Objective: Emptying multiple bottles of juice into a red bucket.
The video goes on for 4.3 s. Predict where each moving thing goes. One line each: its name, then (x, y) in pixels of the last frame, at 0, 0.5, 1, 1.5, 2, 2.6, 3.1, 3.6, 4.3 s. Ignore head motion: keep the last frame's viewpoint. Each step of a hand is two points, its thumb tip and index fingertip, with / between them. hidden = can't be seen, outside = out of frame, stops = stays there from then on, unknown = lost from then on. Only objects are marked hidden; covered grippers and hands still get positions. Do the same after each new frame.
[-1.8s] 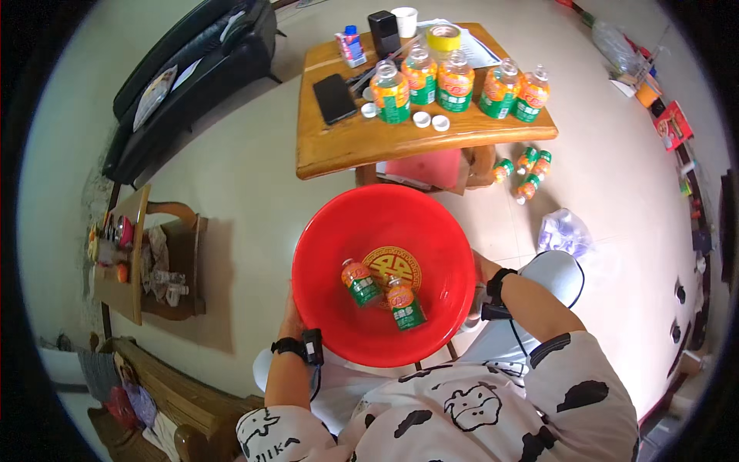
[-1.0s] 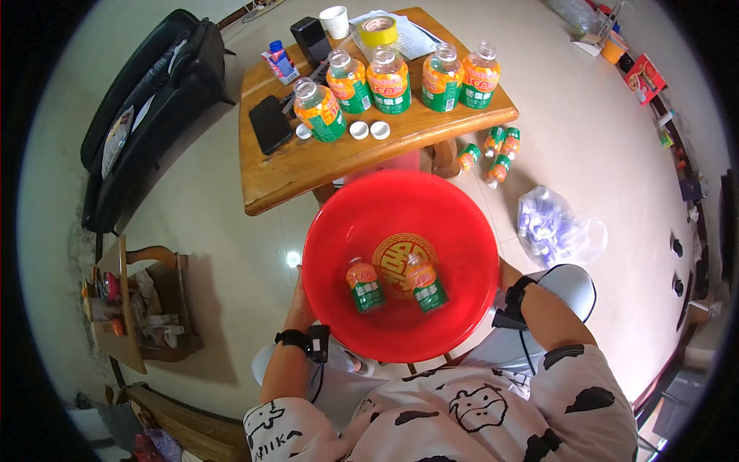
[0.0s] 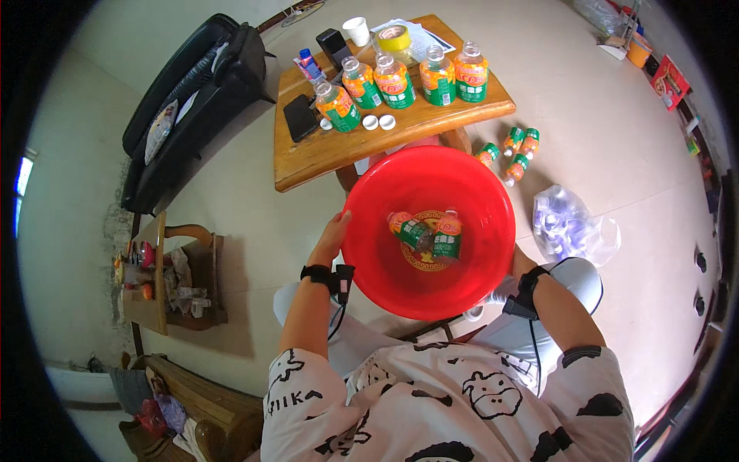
orange and green juice bottle: (410, 231) (412, 242) (391, 244) (339, 254) stops
orange and green juice bottle: (447, 236) (447, 236) (466, 239) (454, 225) (466, 239) (470, 246) (469, 247) (471, 246) (448, 254)
left hand: (350, 211)/(354, 208) (410, 216)/(382, 209) (404, 239)/(394, 206) (370, 227)/(365, 213) (368, 228)/(365, 210) (372, 221)/(370, 206) (376, 220)/(370, 205) (376, 219)/(372, 203) (370, 223)/(367, 204)
right hand: (509, 220)/(496, 230) (461, 225)/(469, 195) (460, 253)/(460, 217) (478, 224)/(456, 212) (478, 235)/(465, 233) (478, 242)/(468, 240) (476, 243)/(468, 240) (478, 245)/(469, 241) (468, 273)/(450, 242)

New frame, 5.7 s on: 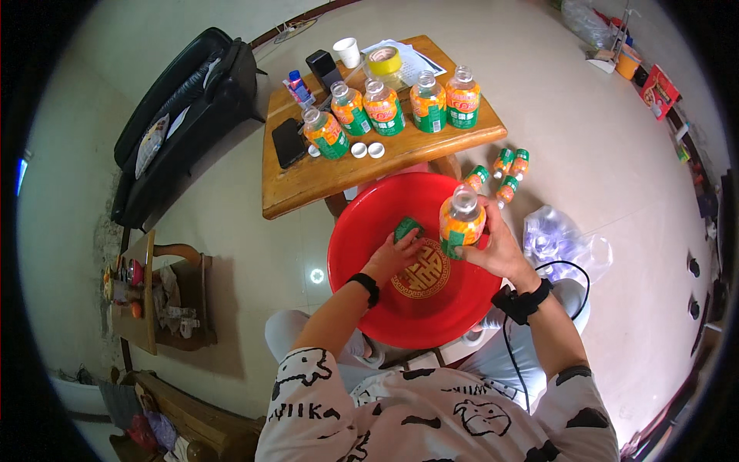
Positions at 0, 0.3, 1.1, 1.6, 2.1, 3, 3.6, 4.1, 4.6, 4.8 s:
orange and green juice bottle: (406, 234) (396, 225) (392, 259) (383, 255) (341, 267) (297, 269) (275, 240) (241, 261) (297, 272) (304, 281)
orange and green juice bottle: (461, 224) (461, 215) (436, 220) (446, 226) (437, 227) (440, 255) (427, 269) stops
left hand: (405, 260)/(415, 254) (401, 250)/(406, 243) (413, 259)/(415, 244) (412, 250)/(410, 235) (403, 247)/(400, 235) (358, 207)/(360, 198) (324, 162)/(330, 153) (369, 197)/(364, 179) (342, 183)/(331, 169) (337, 188)/(336, 178)
right hand: (457, 249)/(470, 198) (456, 244)/(470, 186) (442, 250)/(438, 199) (448, 250)/(445, 200) (455, 243)/(433, 201) (442, 273)/(442, 235) (420, 284)/(431, 241) (341, 314)/(347, 297) (338, 321)/(348, 297) (426, 217)/(394, 228)

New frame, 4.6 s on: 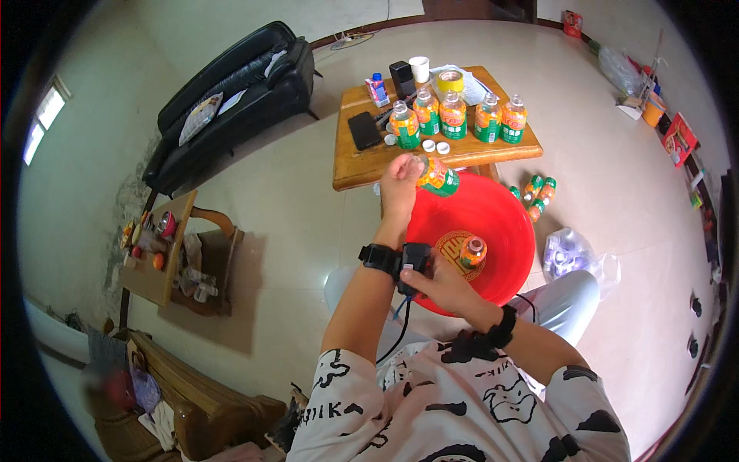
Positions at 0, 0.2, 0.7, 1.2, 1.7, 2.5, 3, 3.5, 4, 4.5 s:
orange and green juice bottle: (434, 177) (432, 181) (452, 282) (481, 297) (491, 319) (447, 233) (450, 241) (437, 232) (459, 225) (451, 235)
orange and green juice bottle: (471, 253) (471, 253) (471, 253) (471, 253) (471, 253) (471, 253) (477, 252) (480, 234) (504, 181) (623, 97)
left hand: (421, 163)/(411, 153) (417, 166)/(413, 161) (484, 254)/(485, 243) (513, 253)/(509, 263) (518, 260)/(519, 273) (448, 222)/(444, 195) (445, 221)/(442, 210) (435, 215)/(431, 202) (464, 218)/(460, 200) (456, 221)/(454, 206)
right hand: (407, 266)/(412, 254) (488, 193)/(456, 207) (558, 160)/(527, 155) (543, 139)/(523, 139) (470, 155)/(475, 142) (498, 209)/(485, 216) (472, 271)/(485, 241) (486, 243)/(496, 218) (513, 207)/(513, 163) (650, 130)/(621, 56)

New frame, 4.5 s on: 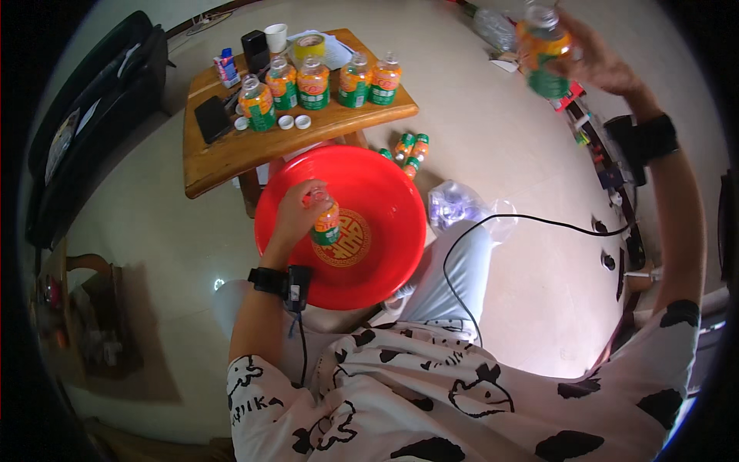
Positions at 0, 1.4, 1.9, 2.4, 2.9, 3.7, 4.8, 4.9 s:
orange and green juice bottle: (324, 221) (336, 223) (339, 241) (324, 227) (326, 225) (307, 212) (330, 209) (331, 209)
orange and green juice bottle: (545, 52) (366, 149) (378, 148) (355, 141) (339, 184) (348, 218) (357, 166) (357, 166)
left hand: (327, 204)/(321, 187) (337, 212)/(331, 188) (347, 227)/(343, 205) (329, 215)/(318, 192) (327, 208)/(319, 178) (306, 190)/(291, 172) (339, 210)/(326, 184) (340, 209)/(329, 186)
right hand: (560, 85)/(536, 11) (367, 170)/(367, 133) (397, 126)/(381, 130) (361, 159)/(367, 123) (350, 210)/(336, 170) (366, 233)/(336, 213) (372, 195)/(371, 149) (373, 193)/(370, 147)

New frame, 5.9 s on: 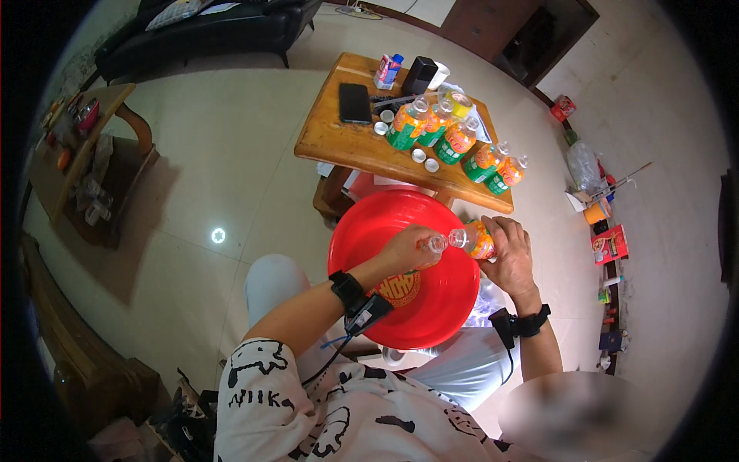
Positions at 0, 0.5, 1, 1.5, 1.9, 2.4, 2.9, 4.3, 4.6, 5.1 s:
orange and green juice bottle: (428, 248) (429, 248) (429, 247) (428, 248) (428, 248) (428, 249) (428, 249) (415, 256) (413, 252) (388, 253)
orange and green juice bottle: (476, 239) (478, 237) (480, 237) (479, 235) (478, 235) (477, 234) (474, 236) (459, 222) (456, 231) (460, 252)
left hand: (436, 257)/(437, 242) (437, 258)/(437, 244) (436, 255)/(435, 244) (436, 256)/(435, 244) (435, 255)/(435, 244) (436, 258)/(436, 246) (437, 258)/(437, 246) (431, 255)/(429, 244) (423, 257)/(423, 247) (399, 251)/(399, 242)
right hand: (481, 257)/(486, 218) (483, 254)/(489, 216) (486, 253)/(489, 216) (487, 253)/(488, 215) (489, 253)/(488, 214) (490, 251)/(485, 213) (488, 251)/(478, 216) (465, 241)/(445, 218) (465, 251)/(460, 216) (448, 267)/(467, 240)

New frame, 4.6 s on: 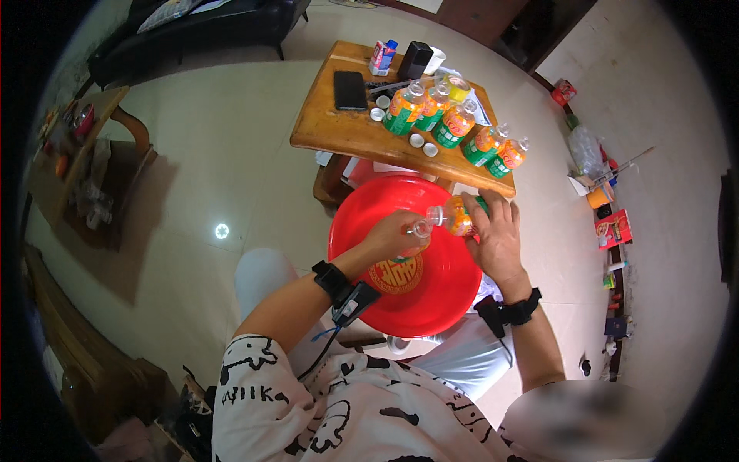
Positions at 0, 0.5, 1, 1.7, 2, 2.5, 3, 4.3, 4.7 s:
orange and green juice bottle: (416, 238) (390, 240) (392, 232) (381, 231) stops
orange and green juice bottle: (460, 215) (464, 237) (444, 254) (392, 267) (378, 273) (405, 251) (410, 248) (431, 258) (396, 257)
left hand: (427, 243)/(426, 232) (402, 237)/(402, 228) (396, 230)/(396, 218) (398, 246)/(394, 237) (384, 251)/(374, 245) (405, 221)/(398, 226) (401, 222)/(399, 219) (348, 252)/(357, 253) (445, 259)/(441, 240)
right hand: (469, 236)/(463, 199) (452, 252)/(471, 225) (436, 267)/(454, 238) (418, 257)/(422, 245) (410, 250)/(397, 252) (399, 270)/(417, 230) (433, 248)/(411, 250) (442, 246)/(444, 244) (432, 246)/(431, 245)

